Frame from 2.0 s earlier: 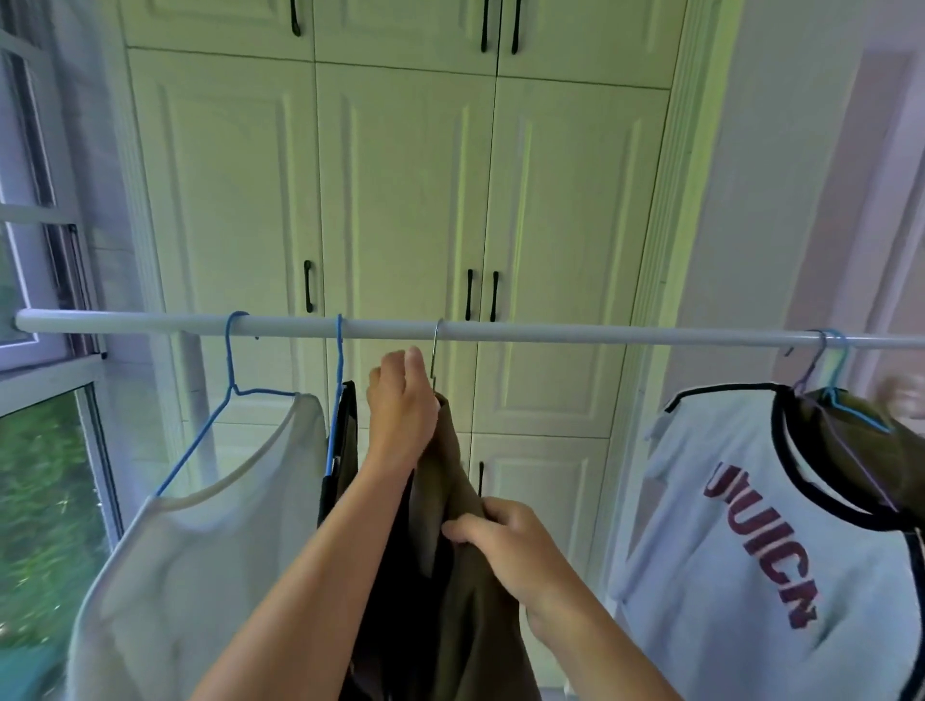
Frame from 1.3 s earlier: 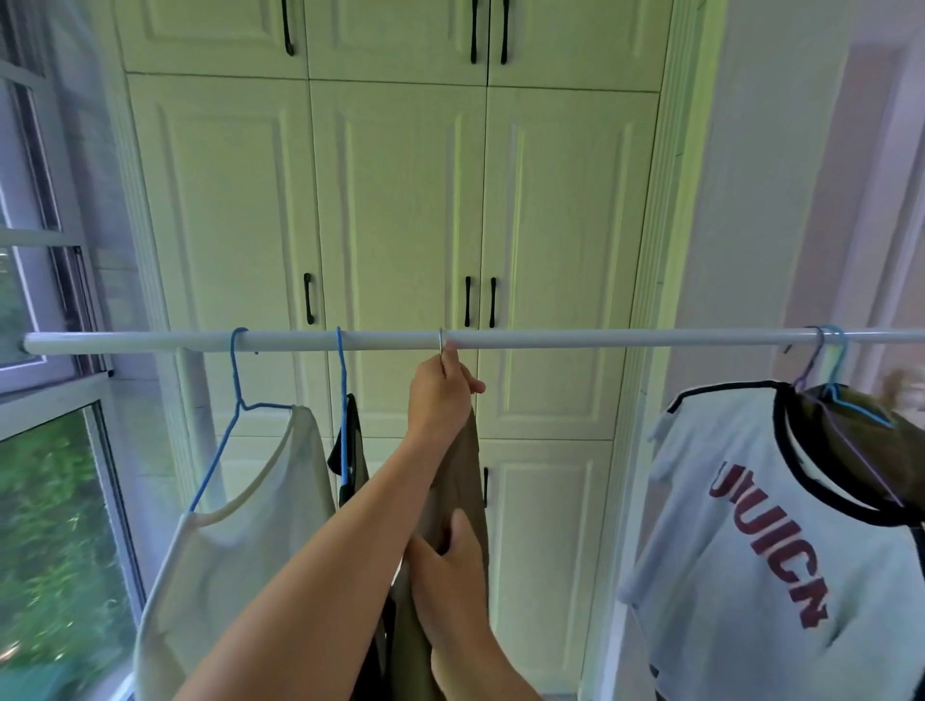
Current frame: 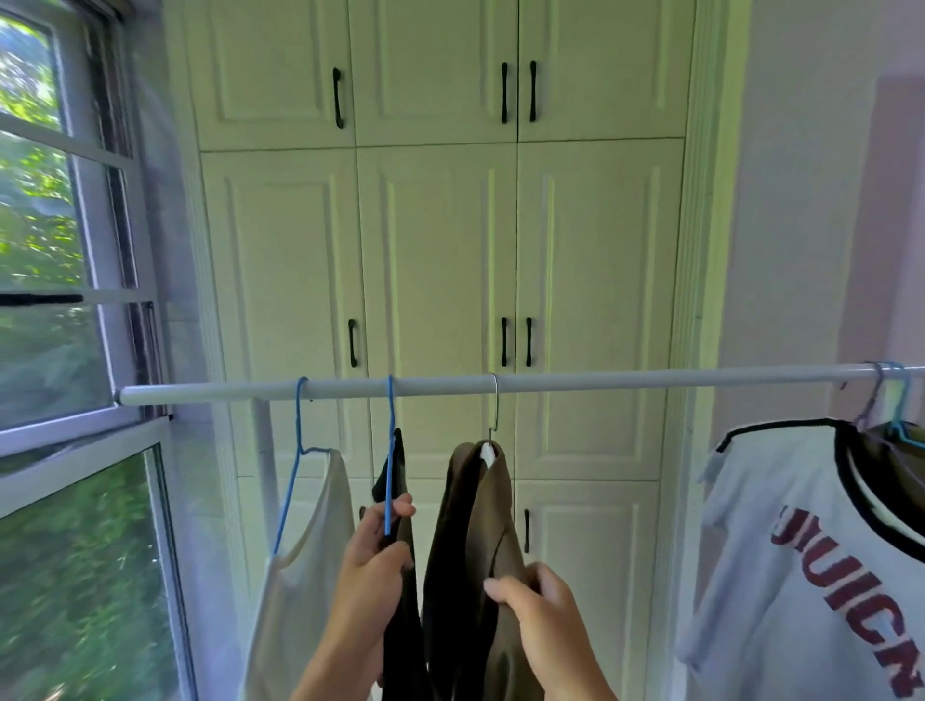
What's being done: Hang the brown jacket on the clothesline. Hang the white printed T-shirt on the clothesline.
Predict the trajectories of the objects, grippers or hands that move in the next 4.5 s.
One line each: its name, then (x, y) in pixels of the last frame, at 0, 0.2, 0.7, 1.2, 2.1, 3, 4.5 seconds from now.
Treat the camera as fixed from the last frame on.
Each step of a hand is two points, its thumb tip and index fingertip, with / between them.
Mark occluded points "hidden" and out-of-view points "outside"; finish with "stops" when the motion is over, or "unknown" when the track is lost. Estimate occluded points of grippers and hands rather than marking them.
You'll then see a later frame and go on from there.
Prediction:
brown jacket on metal-hook hanger: (477, 585) (481, 594) (464, 586) (349, 625) (757, 609) stops
black garment on blue hanger: (400, 585) (398, 591) (362, 596) (290, 642) hidden hidden (775, 622)
white printed T-shirt on purple hanger: (817, 585) (817, 585) (817, 585) (817, 585) (817, 585) (896, 568) (719, 685)
left hand: (405, 565)/(422, 516) (406, 563)/(421, 515) (342, 564)/(359, 517) (312, 529)/(304, 498) (740, 542)/(747, 530) (727, 516)/(749, 507) (656, 502)/(631, 514)
right hand: (478, 591)/(492, 604) (475, 589)/(484, 593) (402, 583)/(440, 538) (317, 587)/(327, 590) outside outside (717, 482)/(741, 488)

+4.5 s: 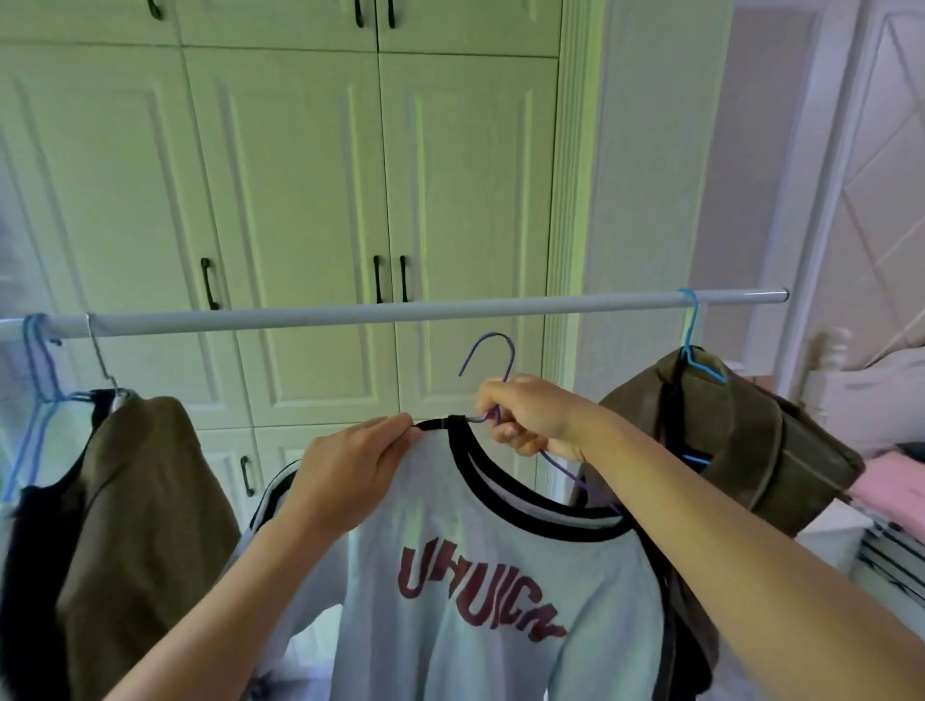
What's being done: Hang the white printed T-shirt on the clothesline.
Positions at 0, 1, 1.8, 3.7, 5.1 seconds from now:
white printed T-shirt on purple hanger: (477, 593) (492, 596) (430, 554) (341, 567) outside
left hand: (410, 431)/(399, 445) (400, 444)/(381, 465) (334, 411)/(332, 427) (155, 474)/(159, 442) (4, 595)/(1, 580)
right hand: (484, 409)/(496, 414) (455, 385)/(465, 406) (531, 426)/(552, 450) (388, 392)/(392, 427) (141, 478)/(127, 514)

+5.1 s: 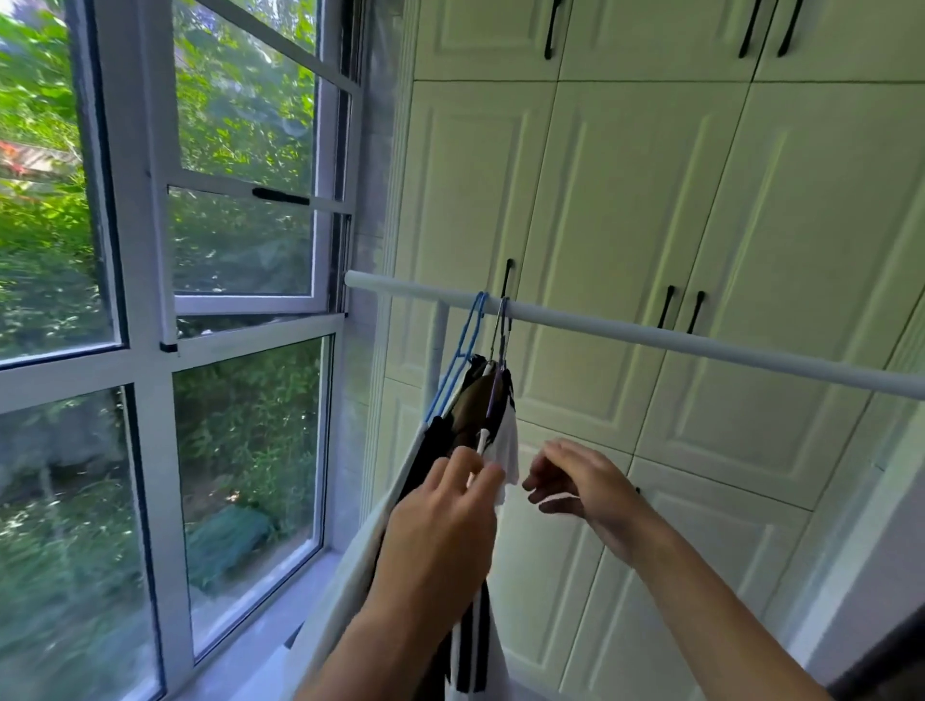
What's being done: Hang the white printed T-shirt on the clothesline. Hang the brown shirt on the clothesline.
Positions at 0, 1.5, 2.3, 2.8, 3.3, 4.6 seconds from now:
white printed T-shirt on purple hanger: (480, 564) (501, 495) stops
brown collared shirt on blue hanger: (889, 672) outside outside outside outside outside
left hand: (490, 506)/(493, 494) outside outside (814, 489)/(828, 480) outside outside/(826, 534)
right hand: (545, 447)/(534, 472) outside outside outside outside outside

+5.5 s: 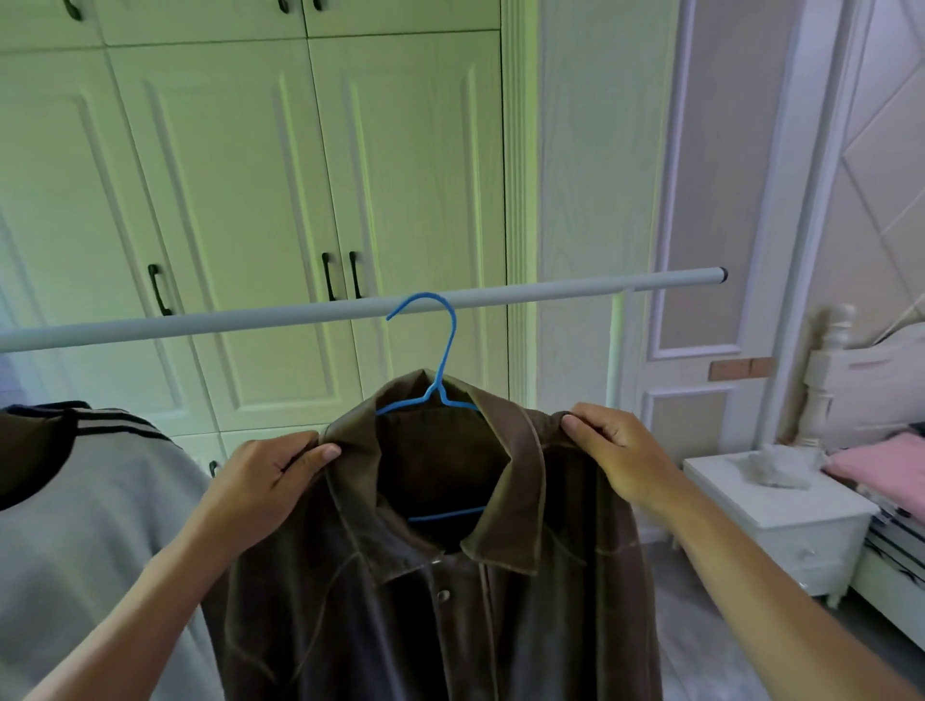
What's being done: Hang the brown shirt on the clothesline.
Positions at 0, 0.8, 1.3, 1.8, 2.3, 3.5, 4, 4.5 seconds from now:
brown collared shirt on blue hanger: (441, 578) (427, 570) (445, 580) (434, 577) (349, 593) (329, 603) (289, 572) (214, 562)
left hand: (337, 446)/(297, 469) (337, 443)/(314, 456) (409, 418)/(395, 400) (416, 387)/(407, 383) (369, 400)/(338, 421) (319, 404)/(312, 410) (264, 417)/(261, 380) (165, 478)/(158, 426)
right hand: (562, 415)/(559, 449) (511, 423)/(545, 437) (505, 421)/(534, 434) (480, 355)/(463, 363) (369, 270)/(383, 322) (440, 466)/(434, 489) (378, 409)/(378, 431) (201, 419)/(230, 453)

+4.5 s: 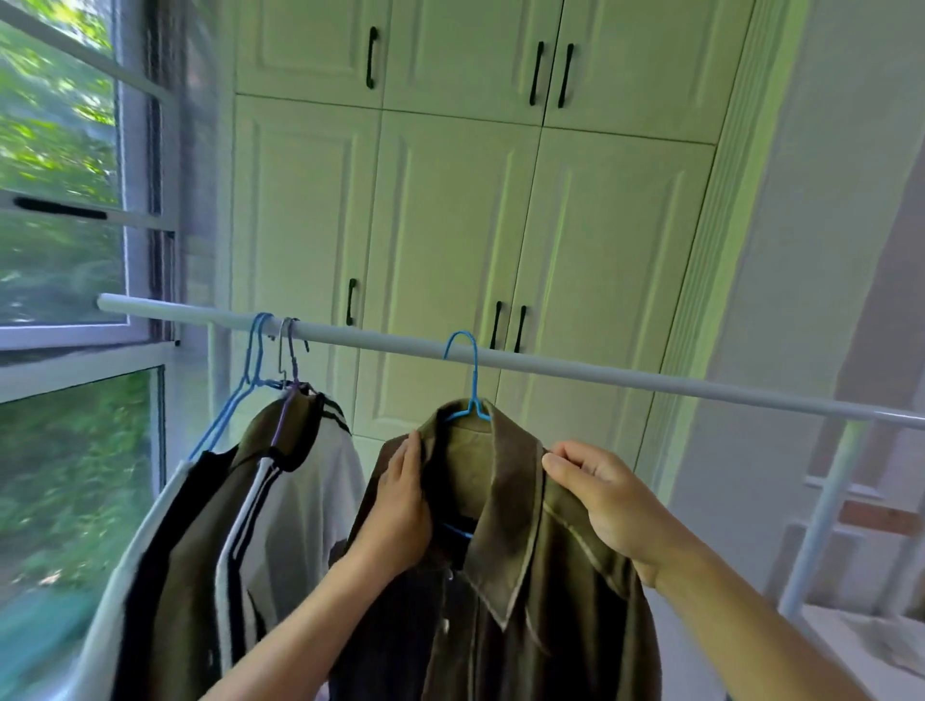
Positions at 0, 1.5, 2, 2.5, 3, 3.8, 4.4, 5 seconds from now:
white printed T-shirt on purple hanger: (289, 535) (289, 535) (289, 535) (289, 535) (261, 616) (299, 583) (340, 545) (468, 546)
brown collared shirt on blue hanger: (491, 578) (228, 570) (246, 615) outside (292, 651) (295, 576) (395, 543) (589, 549)
left hand: (425, 483)/(413, 433) (192, 482)/(209, 448) (190, 509)/(183, 454) (214, 618)/(208, 545) (208, 593)/(220, 502) (265, 486)/(253, 520) (328, 456)/(312, 504) (476, 472)/(465, 519)
right hand: (542, 452)/(552, 487) (253, 464)/(268, 488) (274, 496)/(286, 474) (292, 538)/(310, 515) (308, 499)/(317, 498) (313, 474)/(321, 504) (456, 478)/(463, 516) (636, 495)/(651, 538)

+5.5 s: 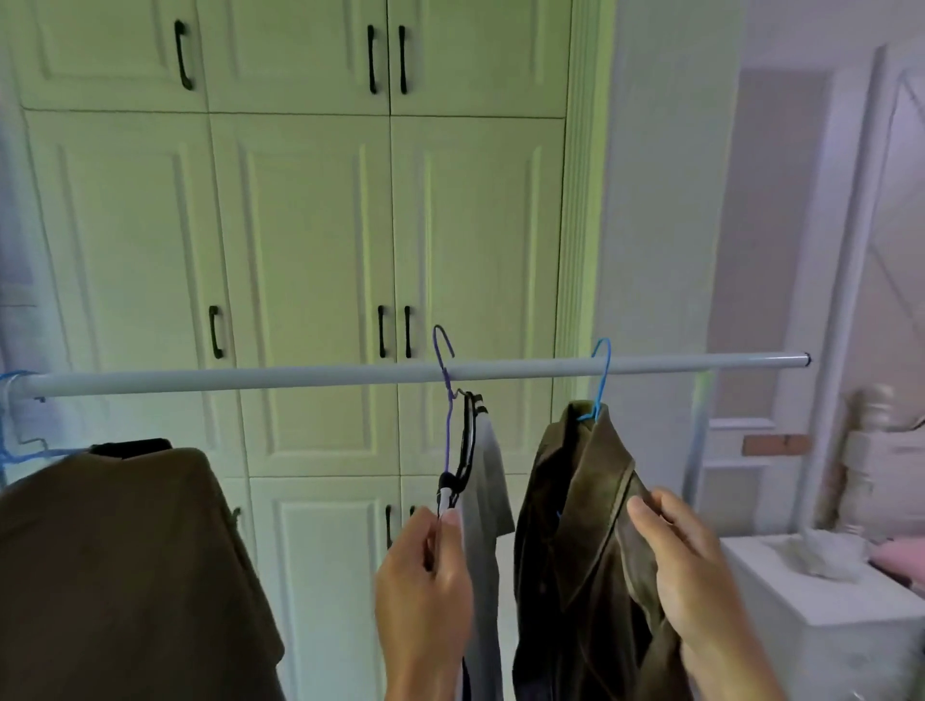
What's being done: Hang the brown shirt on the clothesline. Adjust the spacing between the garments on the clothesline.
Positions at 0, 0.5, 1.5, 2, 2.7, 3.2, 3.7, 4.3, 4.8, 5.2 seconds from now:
brown jacket on metal-hook hanger: (130, 593) (130, 593) (130, 593) (130, 593) (130, 593) (130, 593) (130, 593) (171, 682) (238, 647) (253, 637)
black garment on blue hanger: (130, 448) (130, 448) (130, 448) (130, 448) (130, 448) (130, 448) (130, 448) (130, 448) (119, 677) (139, 677)
white printed T-shirt on purple hanger: (477, 564) (533, 573) (516, 548) (512, 561) (525, 582) stops
brown collared shirt on blue hanger: (593, 571) (699, 567) (724, 558) (726, 570) (705, 570) (705, 570) hidden hidden hidden hidden
left hand: (448, 514)/(439, 567) (548, 526)/(548, 574) (613, 547)/(608, 572) (607, 553)/(603, 583) (632, 546)/(614, 592) (363, 560)/(364, 597) outside outside outside outside
right hand: (633, 503)/(638, 534) (724, 492)/(706, 526) (713, 505)/(743, 536) (700, 523)/(742, 553) (769, 500)/(793, 536) (530, 512)/(534, 540) (159, 630)/(161, 670) outside outside/(3, 637) (15, 648)/(23, 654)

